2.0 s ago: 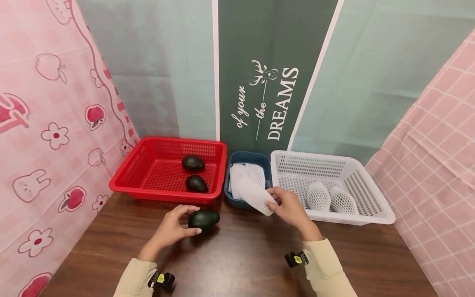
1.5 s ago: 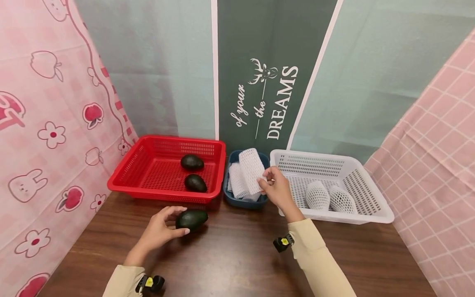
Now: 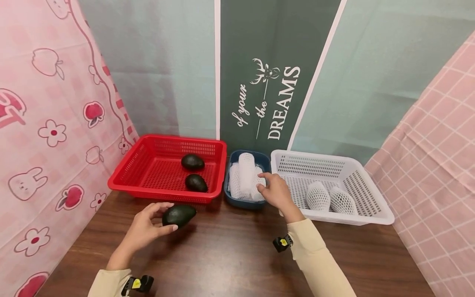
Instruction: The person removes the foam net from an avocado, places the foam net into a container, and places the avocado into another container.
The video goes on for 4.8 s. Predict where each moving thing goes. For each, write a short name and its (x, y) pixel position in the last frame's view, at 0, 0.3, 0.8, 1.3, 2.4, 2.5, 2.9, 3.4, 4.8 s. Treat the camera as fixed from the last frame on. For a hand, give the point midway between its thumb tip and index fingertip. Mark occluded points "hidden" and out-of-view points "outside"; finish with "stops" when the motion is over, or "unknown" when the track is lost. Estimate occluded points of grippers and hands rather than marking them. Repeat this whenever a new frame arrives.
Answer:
dark green avocado: (179, 215) (180, 214) (180, 211) (186, 195) (201, 178) (203, 182) stops
left hand: (177, 220) (178, 219) (179, 214) (185, 199) (203, 180) (205, 180) (205, 182) (210, 191) (237, 197)
right hand: (263, 182) (261, 183) (252, 190) (241, 190) (228, 189) (229, 189) (230, 191) (235, 194) (269, 189)

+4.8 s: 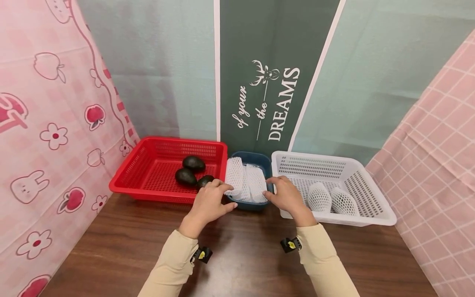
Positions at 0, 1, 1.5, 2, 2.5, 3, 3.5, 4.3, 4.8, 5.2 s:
dark green avocado: (319, 199) (319, 199) hidden hidden hidden hidden hidden (309, 185) (300, 186) (291, 191)
white foam net: (319, 197) (319, 197) (319, 197) (320, 193) (319, 193) (317, 193) (315, 192) (308, 182) (300, 182) (290, 188)
left hand: (238, 198) (258, 211) (265, 218) (276, 226) (280, 238) (278, 242) (274, 235) (263, 222) (253, 221) (246, 222)
right hand: (270, 189) (299, 193) (311, 196) (318, 197) (317, 198) (316, 202) (316, 198) (309, 192) (301, 192) (296, 190)

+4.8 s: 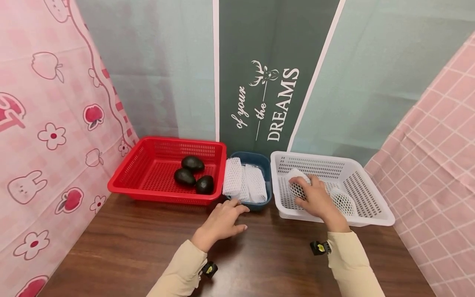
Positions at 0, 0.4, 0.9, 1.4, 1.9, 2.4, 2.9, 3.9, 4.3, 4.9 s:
dark green avocado: (299, 186) (290, 191) (275, 198) (260, 206) (252, 213) (244, 220) (240, 223) (247, 222) stops
white foam net: (298, 183) (288, 189) (274, 196) (259, 205) (250, 212) (243, 220) (239, 223) (246, 222) (249, 222) (250, 223)
left hand: (252, 221) (245, 222) (237, 222) (230, 223) (222, 225) (214, 225) (209, 224) (213, 224) (222, 222) (231, 220)
right hand: (300, 192) (295, 190) (282, 199) (267, 207) (259, 215) (251, 224) (248, 227) (257, 223) (263, 224) (269, 227)

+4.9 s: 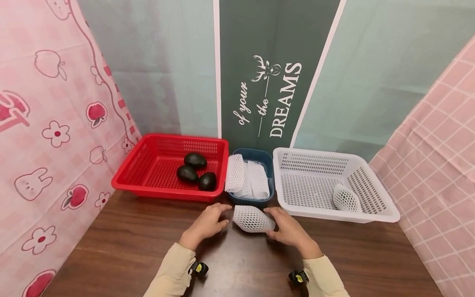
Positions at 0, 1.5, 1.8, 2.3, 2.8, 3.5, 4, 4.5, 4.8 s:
dark green avocado: (252, 220) (252, 220) (251, 220) (250, 220) (246, 219) (240, 220) stops
left hand: (233, 216) (243, 218) (244, 221) (244, 222) (241, 222) (237, 223) stops

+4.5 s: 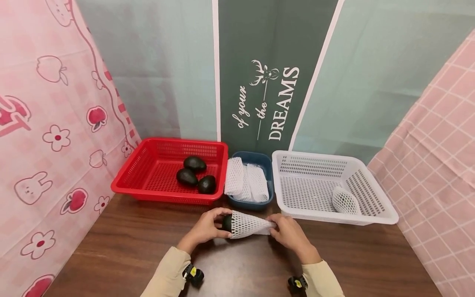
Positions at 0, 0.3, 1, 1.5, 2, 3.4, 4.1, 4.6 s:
dark green avocado: (237, 224) (238, 223) (236, 223) (236, 223) (230, 222) (213, 218) (202, 218) (194, 217)
white foam net: (249, 224) (250, 224) (246, 224) (246, 224) (250, 224) (253, 219) (255, 193) (257, 175)
left hand: (236, 227) (236, 225) (238, 225) (236, 225) (231, 225) (212, 222) (199, 221) (192, 220)
right hand: (274, 228) (270, 224) (261, 227) (262, 226) (266, 225) (269, 220) (270, 192) (272, 180)

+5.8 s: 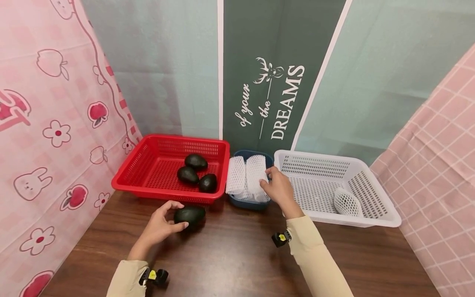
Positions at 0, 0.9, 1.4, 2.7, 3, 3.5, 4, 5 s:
dark green avocado: (190, 215) (189, 214) (192, 202) (192, 181) (156, 183) stops
left hand: (188, 219) (187, 216) (188, 203) (194, 181) (196, 183) (203, 190) (211, 192) (229, 192)
right hand: (268, 177) (259, 181) (249, 182) (232, 187) (233, 189) (235, 193) (247, 191) (264, 190)

